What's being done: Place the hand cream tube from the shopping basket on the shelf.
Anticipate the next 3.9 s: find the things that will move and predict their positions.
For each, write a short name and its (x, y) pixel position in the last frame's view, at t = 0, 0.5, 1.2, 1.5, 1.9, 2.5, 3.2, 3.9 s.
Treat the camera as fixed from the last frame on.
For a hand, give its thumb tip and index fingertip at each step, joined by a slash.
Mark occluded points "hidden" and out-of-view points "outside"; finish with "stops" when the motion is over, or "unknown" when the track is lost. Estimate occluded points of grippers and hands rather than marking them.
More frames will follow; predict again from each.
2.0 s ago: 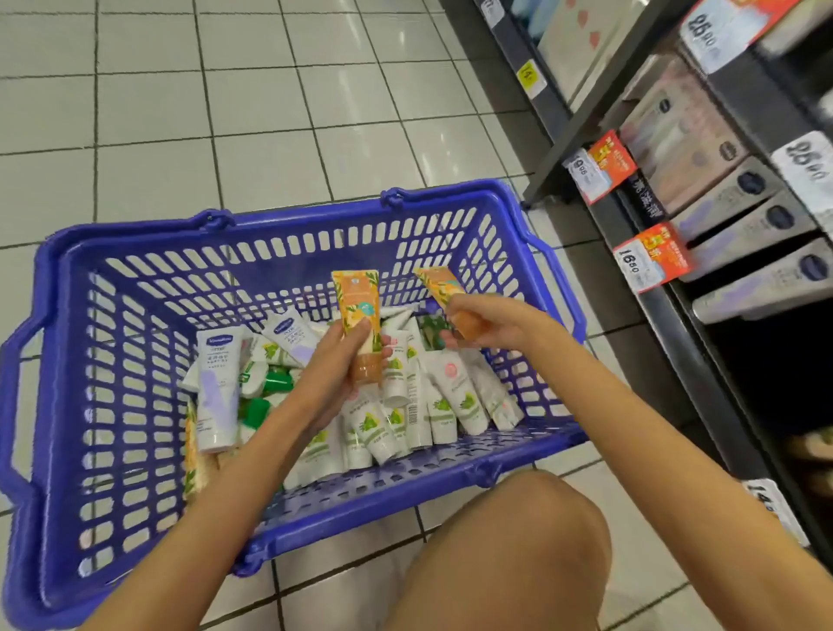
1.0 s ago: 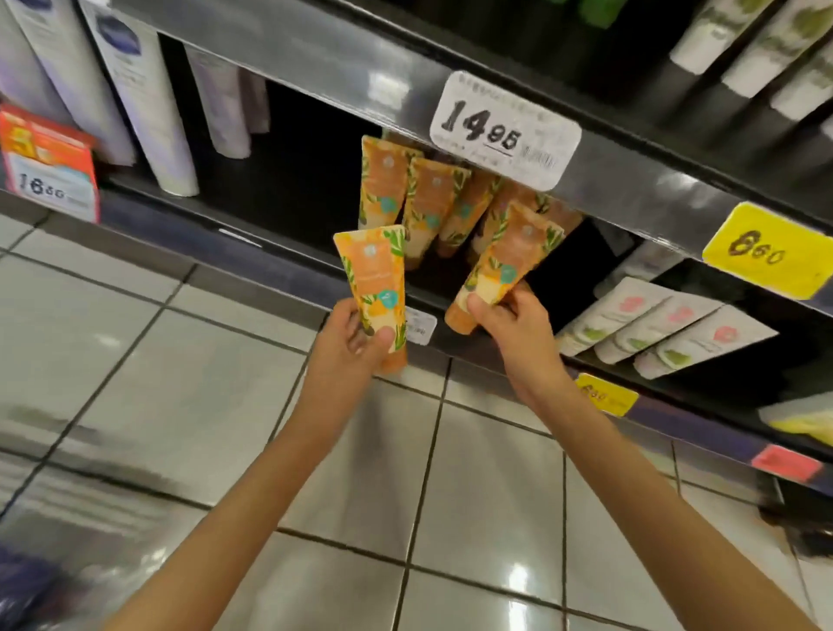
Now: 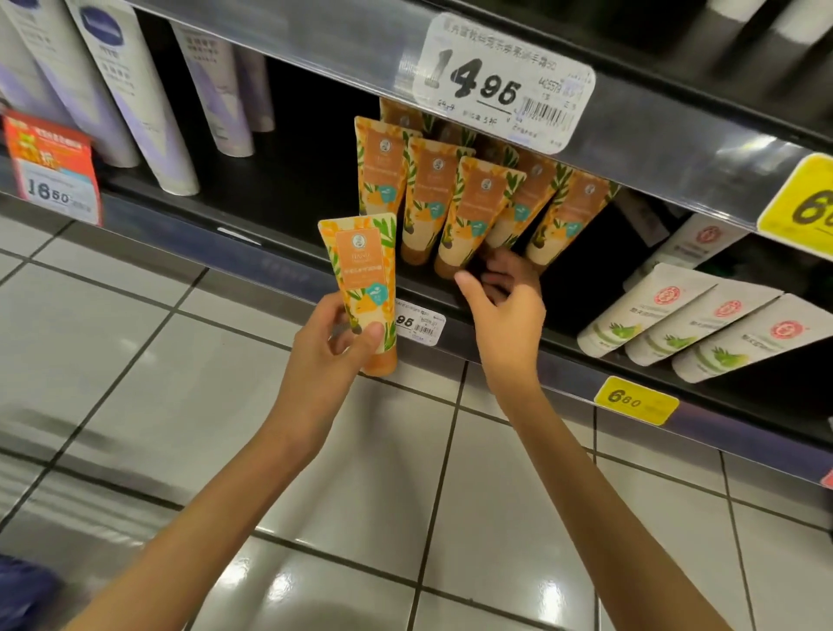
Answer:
orange hand cream tube: (366, 289) (531, 261) (523, 231) stops
left hand: (385, 316)/(380, 291) (472, 318)/(477, 280) (413, 343)/(421, 317) (404, 347)/(416, 320) unknown
right hand: (457, 272)/(485, 252) (475, 321)/(494, 292) (485, 276)/(514, 256) (494, 278)/(531, 257) outside unknown

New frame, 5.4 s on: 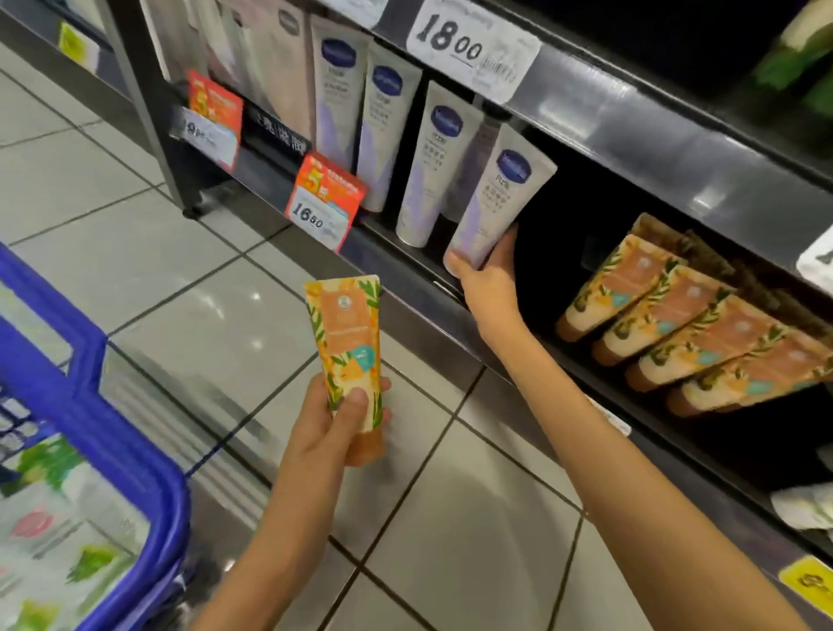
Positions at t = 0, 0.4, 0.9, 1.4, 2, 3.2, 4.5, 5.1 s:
orange hand cream tube: (349, 364) (344, 351) (468, 378) (787, 490) (802, 421) (787, 425) stops
white and lavender Vaseline tube: (498, 198) (492, 192) (474, 210) stops
left hand: (359, 391)/(371, 357) (355, 375)/(365, 342) (460, 412)/(482, 380) (718, 504)/(733, 471) (587, 507)/(604, 481) outside outside unknown
right hand: (445, 256)/(500, 222) (448, 268)/(463, 240) (460, 417)/(478, 363) (728, 524)/(732, 479) (757, 443)/(783, 421) (588, 526)/(601, 479) outside outside

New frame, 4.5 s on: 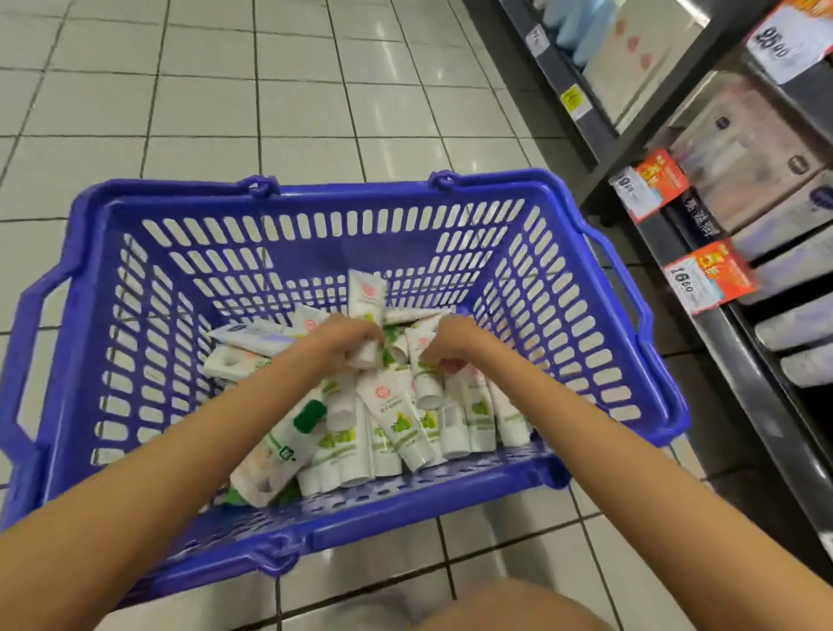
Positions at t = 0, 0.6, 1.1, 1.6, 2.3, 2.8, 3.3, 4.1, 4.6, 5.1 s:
white tube with red logo and green fruit: (366, 316) (369, 249) (262, 307) (542, 256) outside outside outside outside outside outside
white tube with red logo and green fruit: (424, 363) (379, 351) (365, 339) (624, 290) hidden hidden outside outside outside outside
left hand: (383, 341)/(376, 335) (383, 256)/(388, 241) (303, 316)/(308, 311) (537, 261)/(551, 250) outside outside outside outside outside outside
right hand: (425, 357)/(440, 366) (449, 355)/(449, 355) (353, 343)/(369, 354) (612, 289)/(591, 305) unknown

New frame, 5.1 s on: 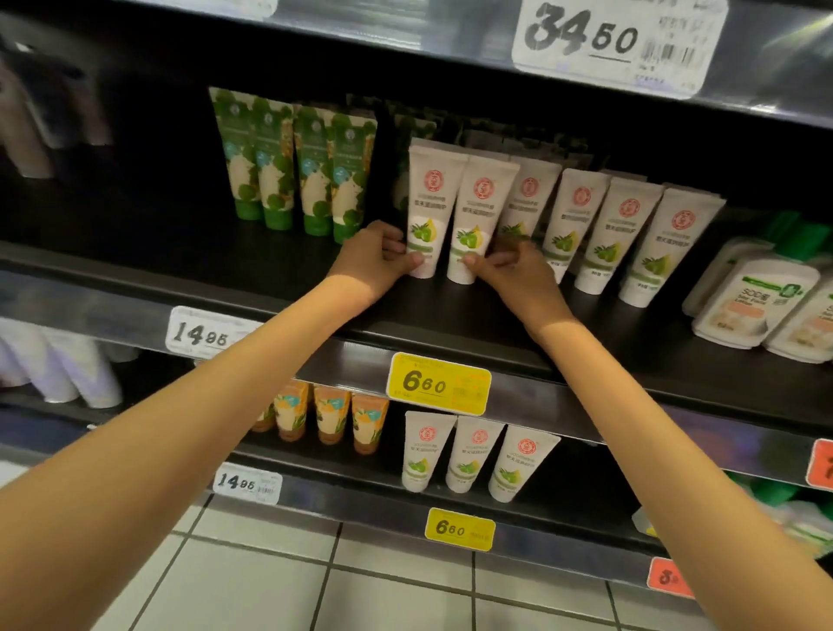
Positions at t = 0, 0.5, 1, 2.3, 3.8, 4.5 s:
white tube with red logo and green fruit: hidden hidden hidden outside outside (564, 269)
white tube with red logo and green fruit: hidden hidden hidden outside (81, 459) (611, 255)
left hand: (419, 252)/(404, 231) outside unknown
right hand: (465, 254)/(491, 243) outside unknown

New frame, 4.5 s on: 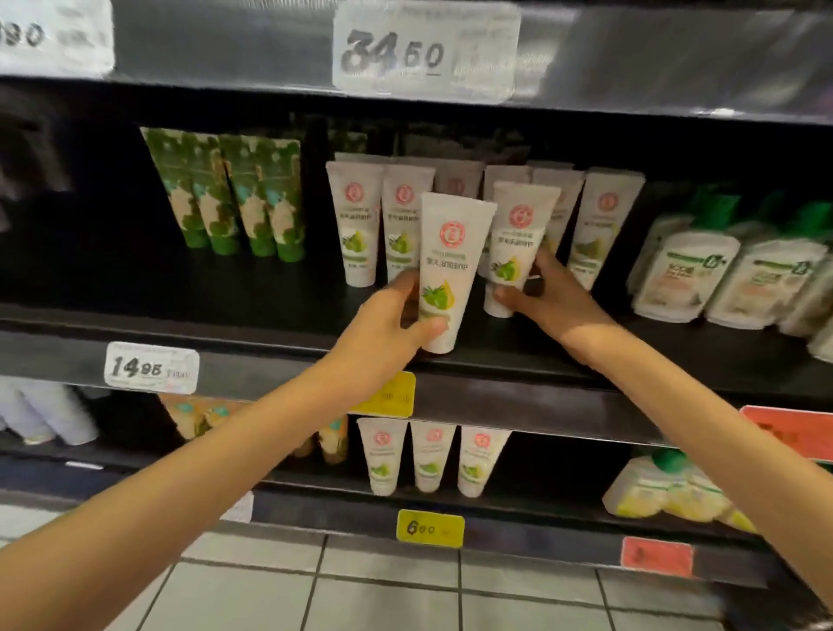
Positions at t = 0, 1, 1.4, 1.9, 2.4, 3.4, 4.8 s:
white tube with red logo and green fruit: (449, 269) (464, 231) (465, 231) (456, 231) (452, 230) (453, 222) (453, 222)
white tube with red logo and green fruit: (515, 247) (521, 239) (511, 237) (508, 236) (505, 232) stops
left hand: (445, 314)/(447, 271) (451, 274)/(438, 237) (463, 270)/(451, 251) (447, 271)/(442, 252) (442, 270)/(434, 250) (141, 455)/(165, 401) unknown
right hand: (488, 285)/(499, 242) (497, 275)/(516, 247) (486, 275)/(506, 251) (488, 277)/(506, 254) (486, 272)/(505, 253) (238, 377)/(218, 361) outside

